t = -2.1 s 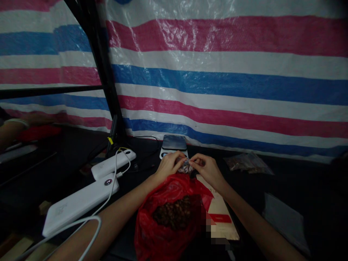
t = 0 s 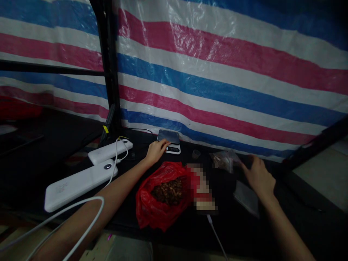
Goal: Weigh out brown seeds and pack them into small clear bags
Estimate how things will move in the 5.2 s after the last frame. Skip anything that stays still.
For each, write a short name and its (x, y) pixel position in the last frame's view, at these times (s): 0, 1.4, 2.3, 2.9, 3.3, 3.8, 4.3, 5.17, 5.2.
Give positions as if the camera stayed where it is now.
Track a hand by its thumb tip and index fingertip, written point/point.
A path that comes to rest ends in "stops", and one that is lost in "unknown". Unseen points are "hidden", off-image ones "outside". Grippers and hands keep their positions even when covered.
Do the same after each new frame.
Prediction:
left hand: (169, 144)/(169, 146) (172, 142)/(173, 144) (171, 145)/(171, 150) (167, 144)/(165, 149) (168, 148)/(169, 150) (177, 156)/(175, 138) (176, 155)/(175, 144) (181, 183)/(182, 162) (178, 189)/(180, 166)
right hand: (240, 162)/(247, 157) (170, 137)/(167, 138) (173, 142)/(169, 142) (177, 141)/(175, 142) (176, 144)/(175, 144) (176, 144)/(174, 144) (176, 144)/(175, 143) (192, 156)/(193, 150) (192, 156)/(192, 151)

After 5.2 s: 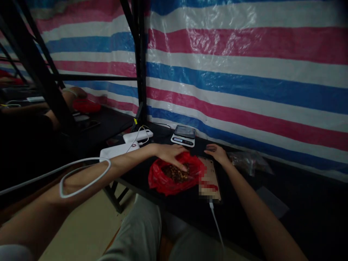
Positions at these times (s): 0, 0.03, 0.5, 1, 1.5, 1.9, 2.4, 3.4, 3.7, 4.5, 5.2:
red plastic bag of brown seeds: (176, 174) (175, 175) (171, 175) (177, 168) (174, 166) (173, 167) (172, 164) (172, 164) (172, 164) (172, 164) (171, 172)
small clear plastic measuring cup: (209, 149) (209, 149) (184, 178) (187, 165) (177, 165) (176, 162) (197, 140) (190, 121) (184, 121) (178, 155) (183, 170)
left hand: (185, 165)/(190, 151) (182, 170)/(188, 154) (180, 167)/(180, 155) (182, 148)/(184, 146) (178, 144)/(181, 143) (180, 147)/(179, 144) (188, 135)/(189, 125) (194, 131)/(194, 124) (193, 131)/(194, 126) (184, 143)/(188, 141) (183, 155)/(184, 153)
right hand: (205, 152)/(208, 147) (205, 151)/(207, 147) (186, 179)/(183, 167) (189, 169)/(187, 161) (180, 170)/(176, 163) (179, 167)/(177, 158) (200, 144)/(199, 138) (193, 126)/(193, 123) (189, 124)/(188, 123) (180, 167)/(178, 155) (188, 176)/(186, 170)

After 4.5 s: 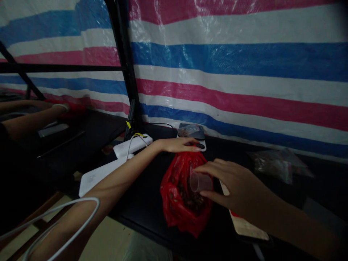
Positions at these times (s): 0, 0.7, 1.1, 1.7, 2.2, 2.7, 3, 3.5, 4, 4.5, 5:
red plastic bag of brown seeds: (185, 193) (185, 193) (187, 183) (182, 192) (194, 171) (198, 174) (194, 171) (195, 171) (189, 168) (180, 170) (180, 170)
small clear plastic measuring cup: (200, 181) (210, 195) (207, 172) (175, 203) (208, 171) (214, 170) (204, 169) (202, 170) (197, 167) (201, 148) (217, 127)
left hand: (199, 150)/(201, 145) (196, 165)/(197, 160) (187, 158)/(188, 142) (189, 158)/(188, 153) (183, 143)/(183, 138) (189, 153)/(187, 156) (190, 141)/(192, 146) (189, 142)/(192, 146) (189, 142)/(191, 145) (172, 144)/(179, 127) (201, 133)/(199, 122)
right hand: (201, 192)/(195, 172) (212, 199)/(206, 188) (209, 175)/(205, 168) (177, 214)/(170, 190) (209, 176)/(209, 164) (217, 170)/(215, 172) (209, 174)/(206, 167) (204, 174)/(199, 165) (194, 171)/(191, 163) (201, 151)/(198, 142) (213, 131)/(213, 124)

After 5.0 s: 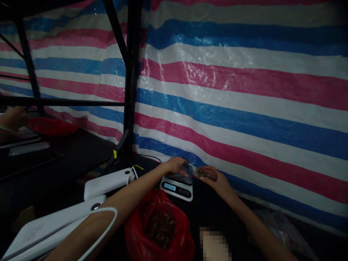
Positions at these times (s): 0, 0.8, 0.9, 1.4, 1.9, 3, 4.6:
small clear zip bag: (184, 172) (181, 166) (181, 164) (179, 172) (179, 172) (179, 172) (184, 173)
red plastic bag of brown seeds: (159, 228) (159, 228) (159, 228) (159, 228) (142, 243) (150, 254) (145, 242)
small clear plastic measuring cup: (204, 173) (189, 156) (191, 156) (176, 226) (162, 249) (168, 236) (200, 174)
left hand: (189, 177)/(188, 162) (190, 166)/(191, 159) (190, 164)/(191, 157) (176, 194)/(179, 189) (160, 209)/(158, 209) (161, 206)/(159, 211) (187, 182)/(188, 167)
right hand: (200, 177)/(201, 169) (192, 155)/(189, 156) (195, 153)/(190, 152) (177, 235)/(170, 220) (165, 256)/(168, 243) (169, 245)/(175, 239) (198, 178)/(199, 170)

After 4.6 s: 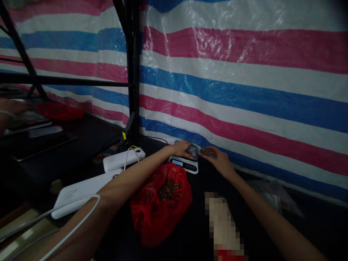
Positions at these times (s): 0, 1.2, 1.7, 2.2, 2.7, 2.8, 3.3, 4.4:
small clear zip bag: (190, 152) (186, 145) (189, 151) (184, 153) stops
red plastic bag of brown seeds: (161, 202) (161, 202) (161, 202) (160, 204) (168, 206) (170, 206) (168, 211) (178, 194)
small clear plastic measuring cup: (206, 152) (197, 140) (184, 194) (175, 210) (185, 203) (187, 199) (171, 207) (185, 191)
left hand: (194, 159)/(194, 147) (193, 146)/(193, 139) (191, 156)/(193, 145) (179, 184)/(183, 174) (178, 177)/(182, 174) (174, 178)/(179, 171) (165, 183)/(164, 177) (173, 171)/(176, 171)
right hand: (204, 156)/(204, 149) (205, 142)/(198, 137) (184, 196)/(180, 193) (175, 216)/(175, 206) (189, 210)/(187, 198) (192, 206)/(188, 196) (173, 212)/(175, 202) (184, 194)/(183, 185)

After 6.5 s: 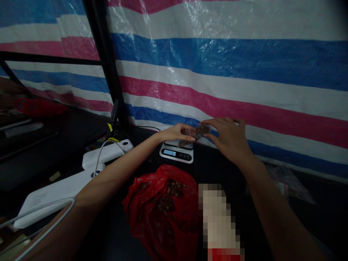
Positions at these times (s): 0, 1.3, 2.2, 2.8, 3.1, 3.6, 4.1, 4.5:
small clear zip bag: (186, 138) (183, 138) (175, 140) (185, 141) (186, 140) (202, 149) (194, 167) (195, 166)
small clear plastic measuring cup: (202, 130) (199, 145) (203, 158) (204, 159) (204, 159) (204, 159) hidden hidden
left hand: (195, 140)/(199, 135) (187, 143)/(188, 132) (159, 135)/(162, 136) (185, 145)/(185, 130) (192, 146)/(193, 134) (198, 144)/(202, 145) (197, 152)/(195, 153) (197, 153)/(196, 155)
right hand: (207, 130)/(202, 123) (200, 147)/(198, 138) (210, 154)/(207, 152) (211, 155)/(210, 154) (213, 153)/(209, 153) (217, 154)/(217, 147) (209, 162)/(206, 165) (210, 162)/(209, 162)

